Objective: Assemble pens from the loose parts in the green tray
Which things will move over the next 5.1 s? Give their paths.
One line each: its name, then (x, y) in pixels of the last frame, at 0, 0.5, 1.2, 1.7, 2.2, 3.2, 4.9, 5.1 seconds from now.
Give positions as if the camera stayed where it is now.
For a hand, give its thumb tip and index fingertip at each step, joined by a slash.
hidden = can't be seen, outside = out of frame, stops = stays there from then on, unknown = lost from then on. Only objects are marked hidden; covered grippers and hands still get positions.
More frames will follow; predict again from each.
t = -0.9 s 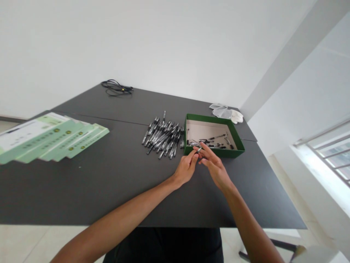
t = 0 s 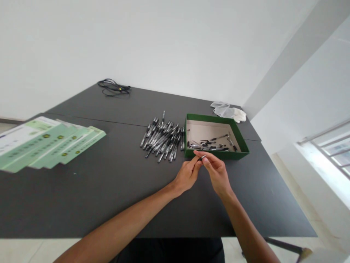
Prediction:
clear pen with black grip: (200, 159) (199, 159) (197, 160) (194, 154) (197, 154) (201, 157) (180, 144) (169, 142)
clear pen cap with black clip: hidden hidden hidden hidden (211, 140) (213, 150) hidden hidden
left hand: (201, 162)/(204, 158) (200, 161)/(204, 159) (200, 162)/(204, 158) (196, 157)/(201, 159) (199, 158)/(201, 151) (201, 161)/(205, 153) (182, 145)/(186, 140) (174, 139)/(170, 148)
right hand: (204, 159)/(199, 156) (203, 162)/(203, 162) (200, 161)/(200, 160) (216, 139)/(214, 139) (211, 142)/(210, 141) (217, 150)/(214, 147) (209, 132)/(206, 124) (217, 127)/(218, 127)

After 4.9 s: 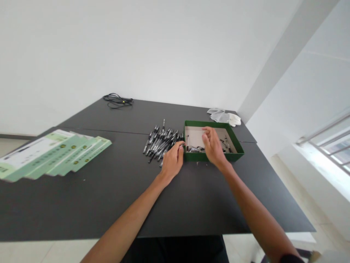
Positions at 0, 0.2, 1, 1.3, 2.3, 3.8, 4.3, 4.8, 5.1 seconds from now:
clear pen with black grip: (179, 147) (170, 146) (172, 139) (171, 144) (166, 166) stops
clear pen barrel with black grip: hidden hidden hidden (190, 143) (209, 148) (197, 162) (197, 163) (197, 163) (194, 163)
thin pen refill: hidden hidden hidden hidden hidden (219, 141) (217, 143) (214, 142) (201, 153)
left hand: (182, 148)/(185, 144) (175, 144)/(171, 152) (175, 143)/(175, 134) (173, 144)/(177, 136) (196, 161)/(198, 151) (200, 164)/(204, 160) (198, 165)/(204, 157) (199, 165)/(203, 159) (196, 164)/(199, 166)
right hand: (205, 135)/(202, 128) (214, 131)/(215, 131) (195, 145)/(189, 143) (194, 144)/(191, 143) (210, 138)/(199, 142) (213, 149)/(211, 151) (209, 150)/(208, 151) (204, 153)/(203, 153) (215, 145)/(208, 136)

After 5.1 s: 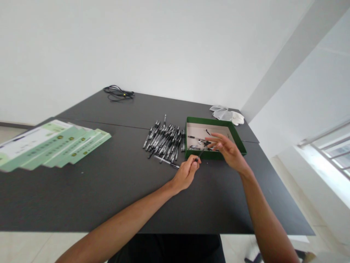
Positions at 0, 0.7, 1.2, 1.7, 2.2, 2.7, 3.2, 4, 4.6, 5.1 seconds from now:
clear pen barrel with black grip: (195, 161) (195, 162) (196, 162) (196, 161) (199, 165) (199, 165) (198, 162) (198, 160) (198, 169) hidden
small silver pen tip: hidden hidden hidden (221, 137) (206, 159) (203, 161) (202, 159) (202, 155) hidden hidden
left hand: (196, 162)/(200, 164) (196, 164)/(198, 170) (196, 164)/(197, 171) (198, 163)/(199, 169) (201, 167)/(203, 169) (202, 167)/(206, 165) (199, 166)/(204, 161) (199, 163)/(202, 161) (201, 172)/(199, 177) (202, 170)/(206, 175)
right hand: (217, 143)/(211, 134) (227, 139)/(228, 142) (226, 146)/(227, 142) (225, 136)/(222, 136) (208, 157)/(207, 156) (204, 161)/(204, 162) (203, 170)/(201, 161) (203, 171)/(204, 156) (216, 140)/(212, 141) (218, 143)/(216, 144)

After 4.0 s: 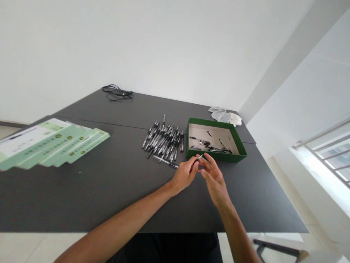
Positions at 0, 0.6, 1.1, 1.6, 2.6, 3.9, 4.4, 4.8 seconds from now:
clear pen barrel with black grip: (197, 160) (197, 169) hidden hidden (195, 155) (187, 147) (166, 132) hidden
clear pen cap with black clip: hidden hidden hidden hidden (223, 149) (196, 145) (167, 125) hidden
left hand: (199, 163)/(202, 161) (200, 172)/(198, 177) (202, 170)/(205, 175) (201, 171)/(204, 177) (193, 157)/(199, 154) (187, 153)/(189, 147) (170, 140)/(173, 127) (178, 143)/(183, 134)
right hand: (202, 170)/(204, 156) (214, 141)/(211, 142) (217, 144)/(215, 145) (225, 146)/(224, 143) (225, 153)/(225, 149) (196, 150)/(195, 149) (208, 138)/(205, 134) (204, 145)/(203, 143)

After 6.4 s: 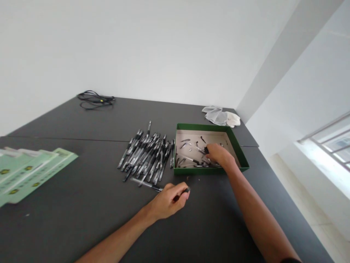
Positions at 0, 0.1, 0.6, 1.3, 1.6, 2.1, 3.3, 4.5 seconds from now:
clear pen barrel with black grip: (182, 194) (182, 194) (183, 194) (172, 173) (174, 174) (173, 174) (170, 169) (175, 173)
thin pen refill: hidden hidden hidden (208, 137) (193, 141) (184, 142) (170, 162) hidden
left hand: (186, 195)/(184, 201) (186, 195)/(184, 201) (187, 196)/(186, 201) (175, 174)/(175, 185) (176, 176)/(176, 186) (175, 176)/(176, 187) (170, 173)/(173, 184) (177, 177)/(177, 186)
right hand: (207, 157)/(207, 153) (210, 153)/(210, 152) (205, 150)/(203, 148) (203, 141)/(206, 140) (194, 145)/(196, 145) (188, 146)/(177, 144) unknown

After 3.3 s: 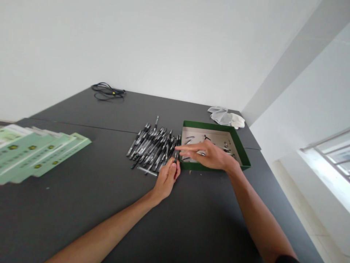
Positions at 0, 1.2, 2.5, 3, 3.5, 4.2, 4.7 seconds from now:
clear pen barrel with black grip: (176, 161) (181, 164) (181, 162) (180, 165) (180, 168) (169, 161) (173, 164)
small silver pen tip: hidden (196, 151) (181, 159) (183, 161) (183, 163) (170, 157) (175, 161)
left hand: (176, 164)/(178, 174) (182, 168)/(181, 177) (182, 168)/(182, 175) (183, 169)/(183, 175) (185, 169)/(187, 171) (171, 164)/(175, 168) unknown

